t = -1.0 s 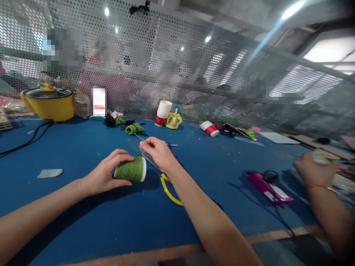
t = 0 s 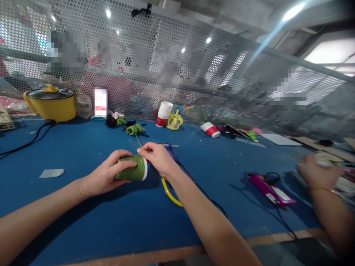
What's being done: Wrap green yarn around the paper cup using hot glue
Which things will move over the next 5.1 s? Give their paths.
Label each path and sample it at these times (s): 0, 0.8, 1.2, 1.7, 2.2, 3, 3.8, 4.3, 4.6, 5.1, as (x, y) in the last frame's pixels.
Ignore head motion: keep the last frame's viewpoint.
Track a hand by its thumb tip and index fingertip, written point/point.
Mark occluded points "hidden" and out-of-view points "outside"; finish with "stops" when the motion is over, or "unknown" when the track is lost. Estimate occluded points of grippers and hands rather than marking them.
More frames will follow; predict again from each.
paper cup wrapped in green yarn: (133, 168) (127, 165) (128, 167) (131, 178) (131, 175) (127, 165) (126, 163) stops
blue hot glue gun: (171, 151) (171, 151) (171, 151) (171, 151) (171, 151) (173, 141) (161, 158) (161, 160) (160, 161) (159, 163)
left hand: (129, 178)/(136, 165) (132, 169)/(129, 155) (132, 172)/(130, 158) (135, 179)/(133, 168) (133, 181)/(137, 164) (131, 174)/(132, 156) (130, 172)/(132, 155) (130, 170)/(130, 153) (129, 167)/(128, 152) (129, 164)/(127, 152)
right hand: (137, 150)/(142, 154) (135, 149)/(139, 153) (134, 151)/(138, 155) (126, 154)/(129, 157) (133, 148)/(135, 153) (165, 150)/(166, 150) (155, 165)/(163, 174) (157, 166)/(159, 173) (156, 169)/(160, 176) (156, 170)/(156, 174)

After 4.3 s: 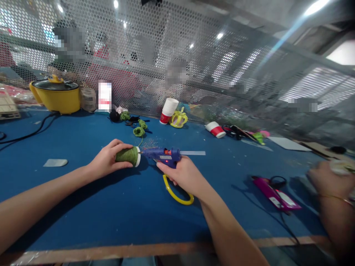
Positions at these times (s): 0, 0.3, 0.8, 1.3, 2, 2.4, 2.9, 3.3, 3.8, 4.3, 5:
blue hot glue gun: (165, 155) (164, 157) (163, 158) (164, 158) (165, 154) (164, 153) (164, 156) (163, 158) (162, 158) (163, 154) (172, 132)
right hand: (159, 162)/(161, 169) (159, 165)/(162, 172) (159, 166)/(158, 170) (159, 165)/(159, 169) (160, 160)/(160, 163) (160, 160)/(159, 163) (160, 163)/(159, 165) (159, 165)/(157, 166) (159, 166)/(158, 170) (159, 161)/(158, 162) (169, 136)/(171, 143)

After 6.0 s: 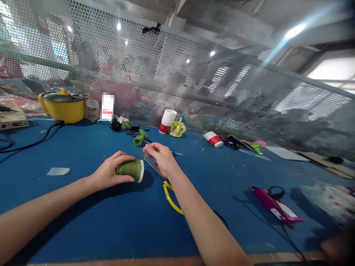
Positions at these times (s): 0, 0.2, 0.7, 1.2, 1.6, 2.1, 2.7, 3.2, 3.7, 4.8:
paper cup wrapped in green yarn: (131, 170) (131, 173) (133, 177) (133, 175) (133, 173) (132, 168) (133, 171) (134, 177) (133, 172) (131, 165)
blue hot glue gun: (172, 154) (172, 154) (172, 154) (172, 154) (172, 154) (172, 154) (172, 154) (172, 154) (169, 155) (164, 156)
left hand: (134, 179)/(135, 159) (134, 177)/(135, 163) (134, 186)/(137, 166) (134, 186)/(138, 163) (134, 184)/(137, 163) (135, 180)/(137, 160) (134, 171)/(135, 161) (134, 180)/(140, 160) (135, 178)/(137, 162) (130, 173)/(135, 158)
right hand: (144, 145)/(145, 151) (146, 144)/(147, 150) (142, 149)/(143, 156) (138, 152)/(140, 160) (136, 154)/(139, 160) (142, 155)/(143, 164) (148, 150)/(142, 158) (129, 137)/(126, 153) (171, 157)/(175, 157) (158, 165)/(163, 172)

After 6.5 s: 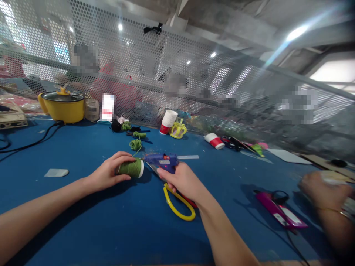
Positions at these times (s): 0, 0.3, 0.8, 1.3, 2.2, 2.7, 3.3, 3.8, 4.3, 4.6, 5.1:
paper cup wrapped in green yarn: (131, 168) (131, 167) (131, 165) (129, 163) (130, 166) (132, 168) (129, 162) (128, 162) (130, 165) stops
left hand: (131, 175)/(136, 161) (131, 173)/(135, 159) (131, 171)/(133, 157) (130, 169)/(131, 154) (130, 174)/(134, 158) (130, 176)/(136, 162) (129, 169)/(131, 155) (129, 167)/(129, 153) (130, 173)/(134, 158) (130, 176)/(135, 160) (130, 177)/(136, 162)

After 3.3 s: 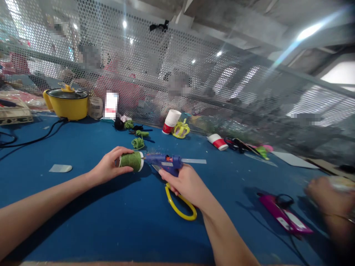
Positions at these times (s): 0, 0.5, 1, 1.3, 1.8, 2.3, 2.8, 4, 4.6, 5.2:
paper cup wrapped in green yarn: (131, 160) (130, 160) (133, 164) (133, 165) (135, 166) (133, 166) (135, 169) (137, 174) (138, 171) (133, 171)
blue hot glue gun: (166, 161) (166, 163) (167, 160) (166, 160) (166, 157) (175, 152) (178, 159) stops
loose bundle of green yarn: (138, 143) (138, 143) (138, 143) (138, 143) (138, 143) (138, 143) (138, 143) (146, 150) (146, 148) (142, 149)
left hand: (132, 168)/(133, 153) (131, 165)/(132, 151) (132, 171)/(137, 156) (133, 174)/(137, 159) (132, 175)/(138, 161) (132, 173)/(137, 159) (133, 178)/(140, 163) (135, 183)/(140, 163) (134, 181)/(142, 165) (137, 173)/(136, 161)
right hand: (159, 170)/(165, 177) (159, 172)/(164, 180) (160, 169)/(164, 175) (159, 168)/(162, 174) (158, 167)/(163, 173) (175, 151)/(179, 160) (135, 146)/(135, 158) (147, 147)/(149, 153) (144, 152)/(147, 157) (140, 153)/(141, 159)

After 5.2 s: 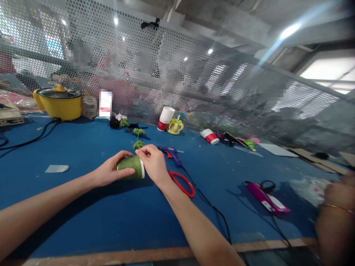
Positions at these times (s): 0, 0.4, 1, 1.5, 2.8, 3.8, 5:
paper cup wrapped in green yarn: (131, 167) (130, 169) (133, 176) (134, 177) (130, 164) stops
blue hot glue gun: (172, 153) (172, 153) (172, 153) (172, 153) (169, 146) (163, 155) (161, 161)
loose bundle of green yarn: (139, 146) (137, 147) (134, 154) (129, 137) (126, 142) stops
left hand: (134, 169)/(133, 158) (134, 175)/(134, 159) (133, 185)/(141, 160) (135, 188)/(139, 169) (128, 172)/(133, 160) (127, 172)/(133, 160) (128, 171)/(132, 157)
right hand: (137, 150)/(138, 155) (138, 150)/(139, 154) (134, 145)/(135, 150) (131, 127)/(132, 129) (164, 156)/(166, 156) (156, 165)/(163, 174) (157, 172)/(165, 180)

